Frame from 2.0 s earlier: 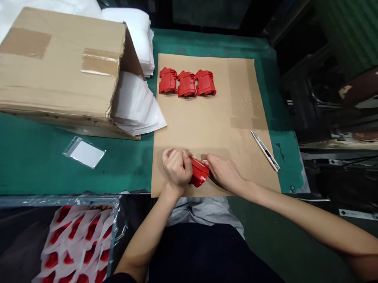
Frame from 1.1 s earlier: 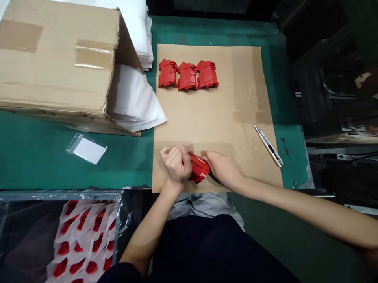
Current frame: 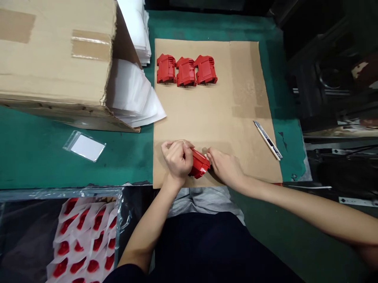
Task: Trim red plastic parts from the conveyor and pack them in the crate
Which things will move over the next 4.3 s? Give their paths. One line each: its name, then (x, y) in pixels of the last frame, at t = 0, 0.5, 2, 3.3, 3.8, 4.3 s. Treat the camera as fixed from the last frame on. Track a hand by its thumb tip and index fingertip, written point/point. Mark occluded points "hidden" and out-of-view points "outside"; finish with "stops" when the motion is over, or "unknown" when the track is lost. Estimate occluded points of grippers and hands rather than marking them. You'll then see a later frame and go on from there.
red plastic housing: (198, 163) (196, 165) (193, 165) (196, 163) (195, 162) (189, 168)
small beige cloth: (207, 154) (209, 161) (204, 163) (207, 155) (205, 152) hidden
left hand: (184, 145)/(193, 152) (183, 145)/(193, 152) (183, 144)/(191, 153) (183, 143)/(192, 151) (185, 148)/(193, 144) (177, 159)/(187, 149)
right hand: (208, 156)/(207, 161) (207, 157)/(206, 161) (202, 164)/(205, 166) (207, 154)/(207, 158) (207, 155)/(205, 157) (208, 168)/(199, 166)

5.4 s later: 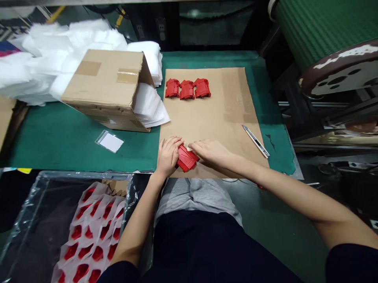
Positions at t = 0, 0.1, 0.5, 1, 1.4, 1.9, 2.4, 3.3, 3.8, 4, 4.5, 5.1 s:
red plastic housing: (185, 158) (187, 157) (193, 155) (193, 154) (187, 155) (193, 153) (193, 155) (196, 154) stops
small beige cloth: (189, 147) (197, 148) (203, 155) (202, 151) (200, 158) (209, 164) (199, 149) (202, 148) (204, 150) (200, 145) (204, 153) (205, 152)
left hand: (177, 149)/(185, 142) (178, 148)/(185, 142) (185, 142)/(192, 145) (184, 142)/(191, 147) (178, 147)/(171, 136) (186, 163)/(199, 148) (193, 163)/(198, 144) stops
right hand: (195, 152)/(191, 151) (198, 151)/(194, 149) (203, 150)/(201, 153) (205, 150)/(202, 153) (202, 155)/(198, 158) (209, 164)/(206, 161) (201, 149)/(196, 150) (202, 151)/(197, 143) (202, 148)/(197, 142) (202, 149)/(197, 143) (202, 152)/(199, 142) (203, 151)/(200, 142)

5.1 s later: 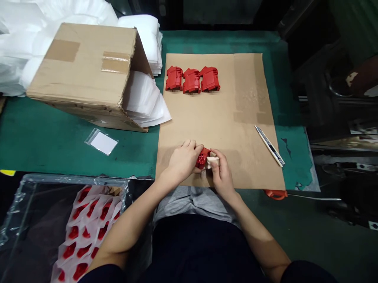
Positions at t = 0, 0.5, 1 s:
small beige cloth: (212, 160) (209, 152) (210, 156)

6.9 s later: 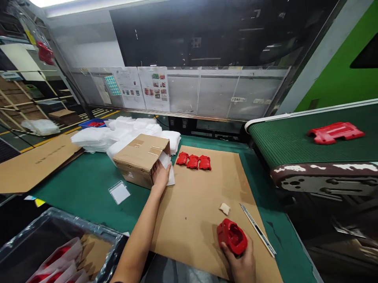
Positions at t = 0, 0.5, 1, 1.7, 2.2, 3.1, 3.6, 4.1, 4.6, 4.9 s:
red plastic housing: (232, 237) (215, 249) (187, 269) (196, 245) (195, 231) (55, 262) (87, 254) (79, 259) hidden hidden
silver utility knife: (258, 230) (258, 230) (258, 230) (258, 230) (258, 230) (258, 230) (258, 230) (258, 230) (258, 230) (253, 223)
white foam pouch: (167, 168) (219, 228) (210, 233) (195, 241) (197, 232) (63, 259) (88, 255) (80, 260) (79, 255) (77, 262)
left hand: (170, 163)/(161, 159) (205, 218)/(204, 216) unknown

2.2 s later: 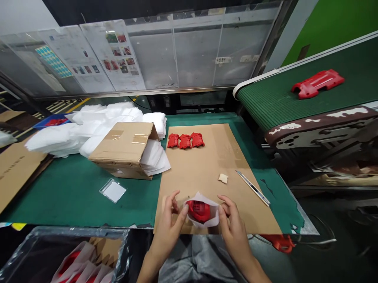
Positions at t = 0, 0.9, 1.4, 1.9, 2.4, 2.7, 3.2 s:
red plastic housing: (200, 211) outside (96, 257) (90, 263) hidden hidden hidden
white foam pouch: (202, 211) outside (98, 257) (92, 263) (86, 263) (85, 272) outside
left hand: (187, 210)/(179, 193) outside/(45, 265) (101, 248)/(96, 245) (94, 257)/(85, 257) (85, 263)/(73, 261) (69, 280)/(58, 274) outside/(88, 278)
right hand: (220, 207)/(216, 197) (195, 212)/(198, 205) (189, 213)/(196, 210) (187, 214)/(194, 212) (202, 204)/(199, 202) (248, 189)/(244, 184) (249, 192)/(250, 190)

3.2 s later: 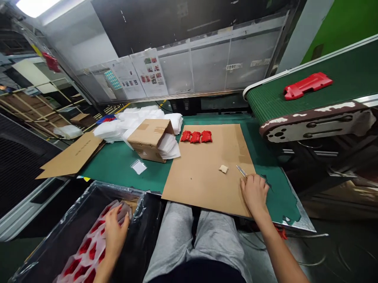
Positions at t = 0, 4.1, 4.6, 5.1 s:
silver utility knife: (246, 177) hidden (233, 142) (230, 145)
red plastic housing: (307, 86) (287, 95) (256, 104) (203, 166)
left hand: (127, 214)/(122, 206) (290, 95)/(278, 81) (253, 107)/(255, 88) (209, 176)/(190, 158)

